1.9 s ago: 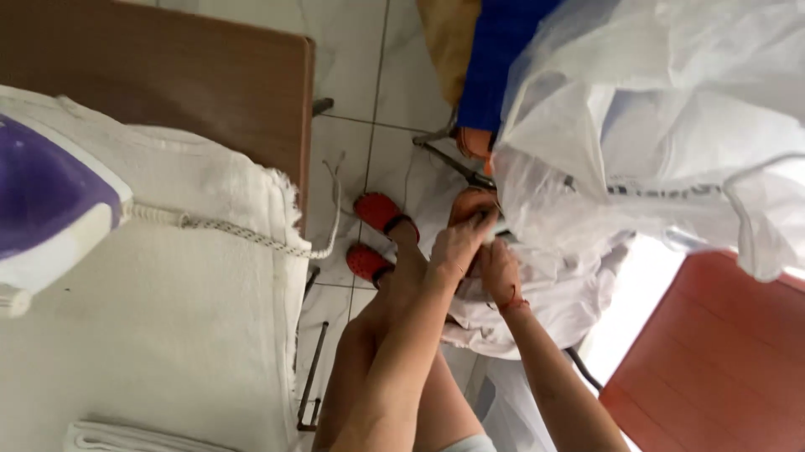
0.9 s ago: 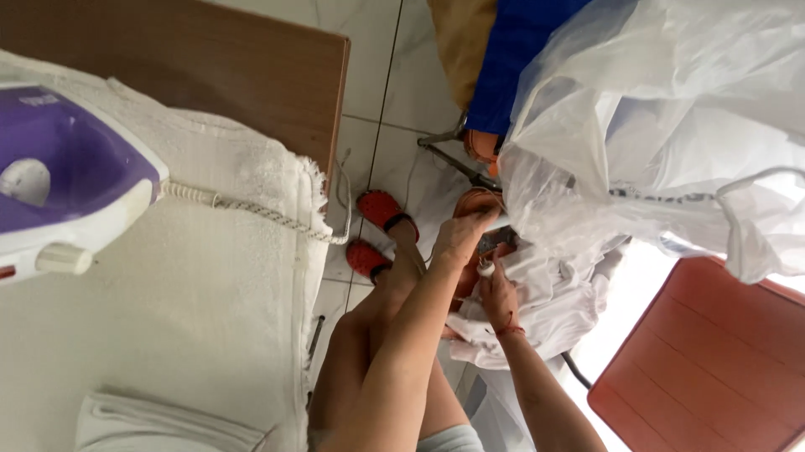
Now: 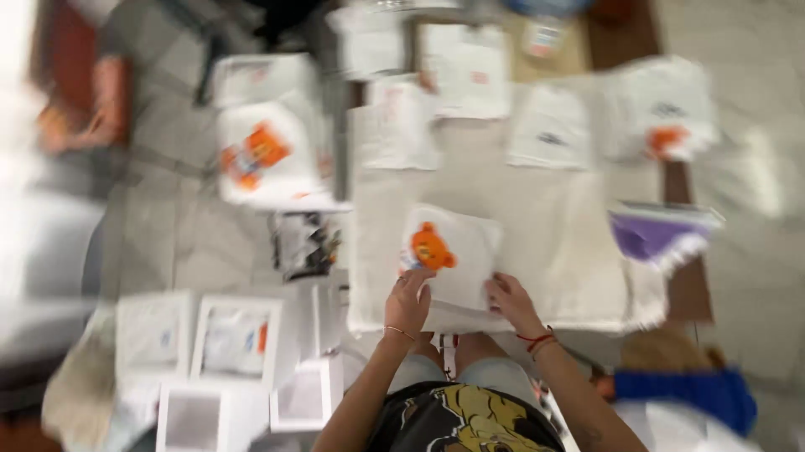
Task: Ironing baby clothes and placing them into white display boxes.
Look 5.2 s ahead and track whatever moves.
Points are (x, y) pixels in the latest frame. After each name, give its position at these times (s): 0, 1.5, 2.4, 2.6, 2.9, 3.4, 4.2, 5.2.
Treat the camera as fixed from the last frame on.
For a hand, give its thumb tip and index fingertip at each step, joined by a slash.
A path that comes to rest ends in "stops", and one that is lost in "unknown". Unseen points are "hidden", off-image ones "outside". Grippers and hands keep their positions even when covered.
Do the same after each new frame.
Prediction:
white display box with window lid: (306, 392) (265, 428) (314, 381) (363, 323) (363, 303) (360, 284) (357, 288) (349, 282)
folded white blanket with orange bear: (449, 257) (456, 234) (456, 234) (456, 234) (456, 234) (456, 234) (456, 234) (427, 250)
left hand: (426, 290)/(435, 277) outside (347, 409)/(322, 380) (370, 367)/(340, 318) (378, 322)/(334, 283) (386, 319)/(343, 277) (373, 298)/(317, 246) (331, 196)/(338, 181)
right hand: (484, 280)/(495, 275) (284, 412)/(299, 385) (369, 304)/(381, 293) (419, 255)/(415, 261) (404, 307)/(419, 267) (366, 310)/(404, 246) (387, 304)/(407, 258) (399, 267)/(395, 281)

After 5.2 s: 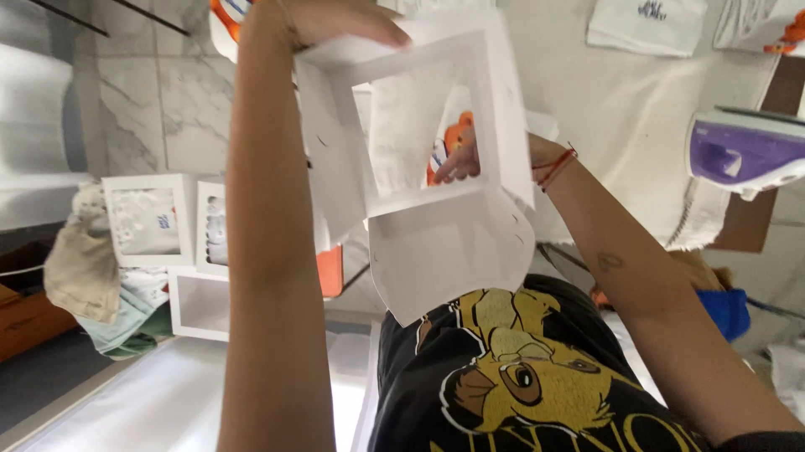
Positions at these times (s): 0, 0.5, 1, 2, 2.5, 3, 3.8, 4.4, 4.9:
white display box with window lid: (415, 176) (398, 174) (436, 115) (440, 116) (441, 116) (444, 112) (450, 93) stops
folded white blanket with orange bear: (468, 144) (497, 160) (668, 141) (465, 180) (460, 171) (461, 167) (457, 163) (468, 158) (460, 155)
left hand: (403, 39)/(399, 23) (319, 83)/(345, 64) outside unknown
right hand: (469, 161)/(459, 179) (507, 141)/(540, 139) (667, 152)/(702, 119) (468, 150)/(492, 129) (462, 178)/(473, 145) (482, 146)/(502, 117) (501, 183)/(478, 128) (612, 98)/(617, 95) outside

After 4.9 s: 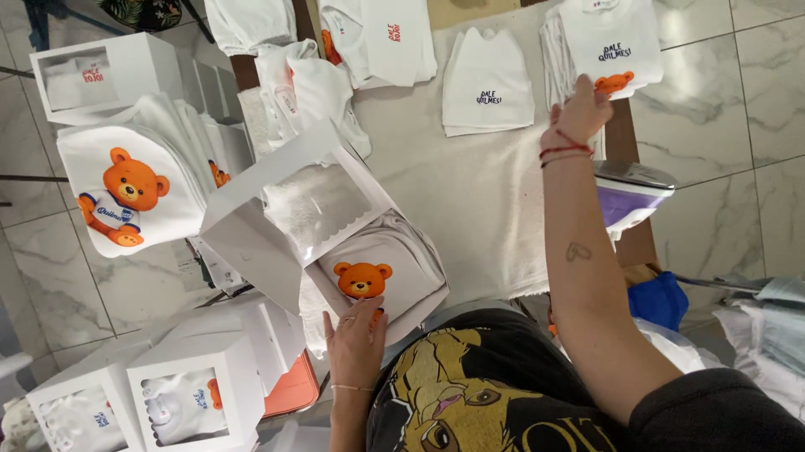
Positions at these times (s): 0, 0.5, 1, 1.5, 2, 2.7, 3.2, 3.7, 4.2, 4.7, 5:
white baby pants: (252, 23) (252, 23) (252, 23) (240, 18) (208, 6) (497, 310) (489, 396) (474, 419) (486, 407) (475, 388) (439, 314)
left hand: (384, 319)/(382, 302) (355, 328)/(361, 313) (341, 332)/(343, 319) (335, 350)/(338, 337) (321, 345)/(324, 334) (489, 336)/(479, 309) (458, 392)/(449, 397) (458, 451)/(456, 431) (509, 417)/(458, 404) (511, 430)/(416, 360) (385, 336)/(391, 289)
right hand: (580, 82)/(587, 89) (401, 72)/(406, 57) (317, 110)/(330, 109) (265, 21)/(288, 25) outside (499, 329)/(527, 296) (551, 359)/(530, 362) (496, 361)/(518, 366) (492, 358)/(508, 350) (498, 348)/(518, 336) (462, 286)/(495, 289)

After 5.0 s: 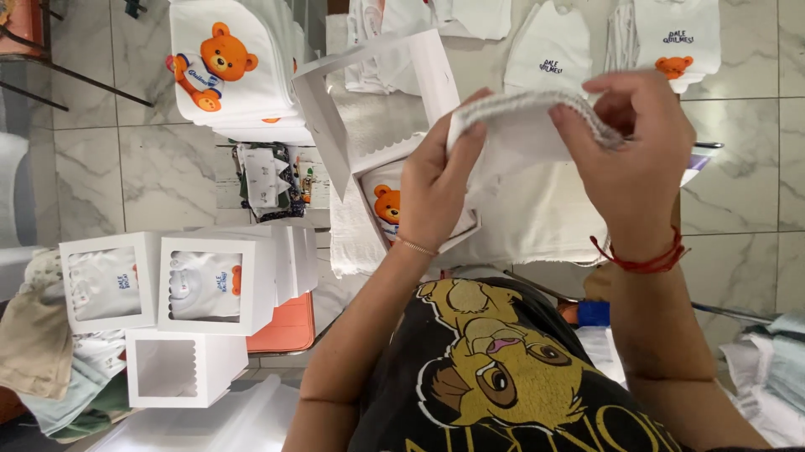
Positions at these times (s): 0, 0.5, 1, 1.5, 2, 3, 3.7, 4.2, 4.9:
white baby pants: (528, 126) (523, 126) (530, 128) (472, 204) (414, 210) (413, 189) (393, 188) stops
white baby wrap top with bear: (387, 25) (387, 25) (387, 25) (387, 25) (387, 25) (387, 25) (401, 21) (428, 14) (510, 104)
left hand: (480, 132)/(491, 98) (491, 134)/(508, 90) (527, 196)/(488, 116) (412, 180)/(419, 162) (378, 201)/(382, 192) (425, 211)/(414, 176) (409, 172)/(420, 157) (418, 167)/(430, 148) (395, 173)/(408, 161)
right hand: (553, 107)/(590, 92) (484, 130)/(509, 75) (602, 26)/(594, 73) (546, 256)/(536, 251) (428, 237)/(424, 210) (481, 71)/(485, 63) (411, 33)/(420, 9) (432, 22)/(436, 6) (403, 14)/(414, 15)

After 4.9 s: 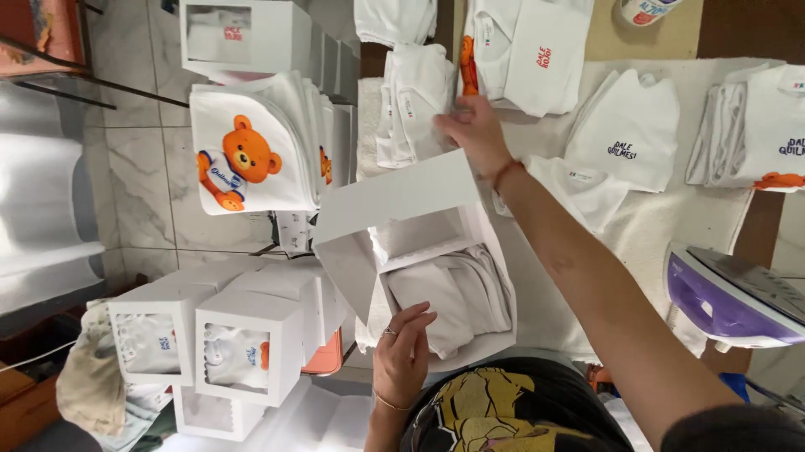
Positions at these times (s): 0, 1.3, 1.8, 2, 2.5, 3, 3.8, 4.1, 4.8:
white baby wrap top with bear: (421, 100) outside (457, 325) (470, 312) (467, 298) (473, 291) stops
white baby hat with lettering: (625, 132) (625, 132) (625, 132) (625, 132) (625, 132) (625, 132) (668, 255) (506, 389) (463, 378)
left hand: (418, 329)/(432, 319) outside (436, 317)/(428, 299) (451, 290)/(440, 275) (460, 363)/(446, 315) (456, 364)/(439, 353) (480, 367)/(478, 339) (465, 399)/(430, 324) (456, 404)/(444, 394)
right hand: (440, 118)/(455, 105) (511, 395)/(534, 405) (470, 369)/(483, 338) (470, 363)/(497, 324) (495, 340)/(490, 321) (531, 307)/(525, 298) (680, 250)/(708, 232) (558, 401)/(533, 377) (468, 395)/(470, 378)

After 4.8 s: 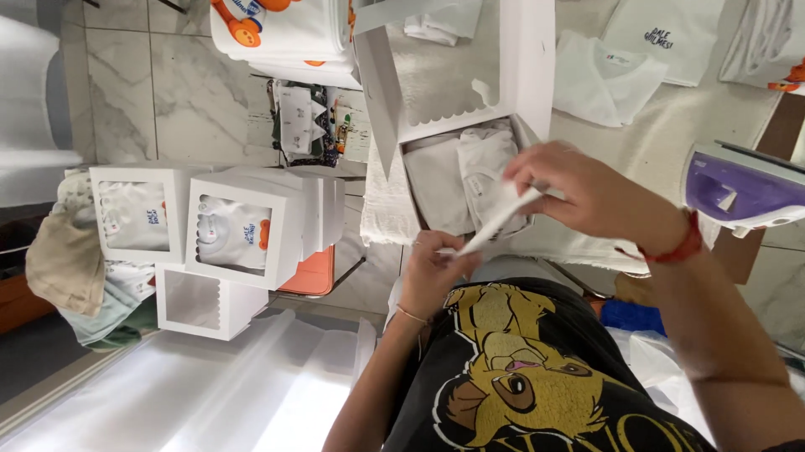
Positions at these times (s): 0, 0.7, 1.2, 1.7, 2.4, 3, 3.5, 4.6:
white display box with window lid: (459, 126) (459, 126) (459, 126) (459, 126) (459, 126) (459, 126) (459, 126) (483, 168)
white baby hat with lettering: (497, 220) (444, 180) (474, 183) (474, 183) (474, 183) hidden hidden hidden
folded white bodysuit with lettering and bear: (780, 44) (780, 44) outside outside (678, 29) stops
folded white bodysuit with lettering and bear: hidden hidden hidden outside outside (515, 197) (476, 211) (476, 211)
left hand: (482, 256)/(470, 249) (491, 191)/(474, 146) (491, 209)/(490, 172) (493, 212)/(502, 189) (490, 222)/(499, 202) (490, 176)/(461, 147) (423, 180)/(413, 163) (419, 229)/(398, 143)
right hand: (514, 210)/(517, 193) (562, 159)/(558, 150) outside (730, 12)/(721, 24) outside (544, 219)/(550, 200) (535, 173)/(539, 153) (573, 196)/(536, 113)

